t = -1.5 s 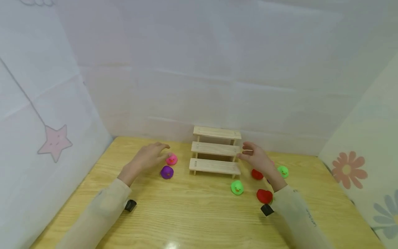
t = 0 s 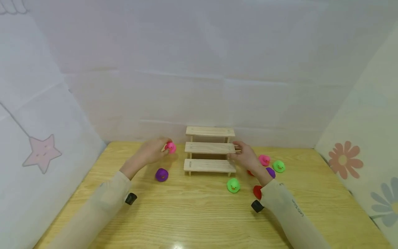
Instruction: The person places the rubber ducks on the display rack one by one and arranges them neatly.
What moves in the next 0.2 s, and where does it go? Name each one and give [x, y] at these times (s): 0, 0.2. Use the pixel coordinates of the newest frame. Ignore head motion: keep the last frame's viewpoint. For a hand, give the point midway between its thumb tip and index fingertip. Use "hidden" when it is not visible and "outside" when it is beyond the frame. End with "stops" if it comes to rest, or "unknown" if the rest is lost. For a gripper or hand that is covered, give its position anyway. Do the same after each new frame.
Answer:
pink rubber duck: [171, 147] [174, 140]

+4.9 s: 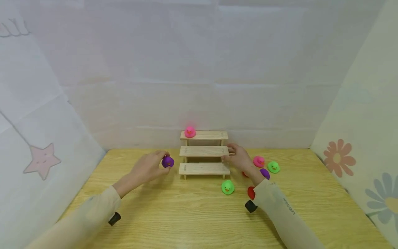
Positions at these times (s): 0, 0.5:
purple rubber duck: [168, 162] [187, 136]
left hand: [164, 163] [183, 138]

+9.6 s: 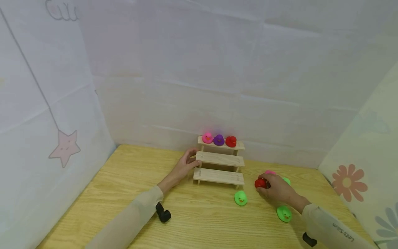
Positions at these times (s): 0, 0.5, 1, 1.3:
red rubber duck: [261, 184] [259, 184] [256, 179] [249, 173]
right hand: [252, 184] [252, 184] [250, 180] [243, 176]

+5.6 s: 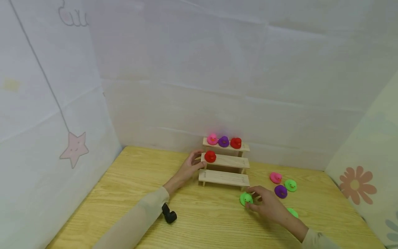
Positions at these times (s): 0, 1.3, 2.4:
green rubber duck: [246, 199] [247, 199] [247, 172]
right hand: [241, 198] [240, 200] [241, 175]

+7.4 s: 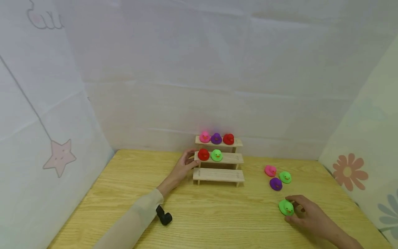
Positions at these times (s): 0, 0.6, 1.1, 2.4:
green rubber duck: [286, 207] [286, 208] [281, 204] [256, 178]
right hand: [280, 208] [279, 208] [275, 204] [251, 179]

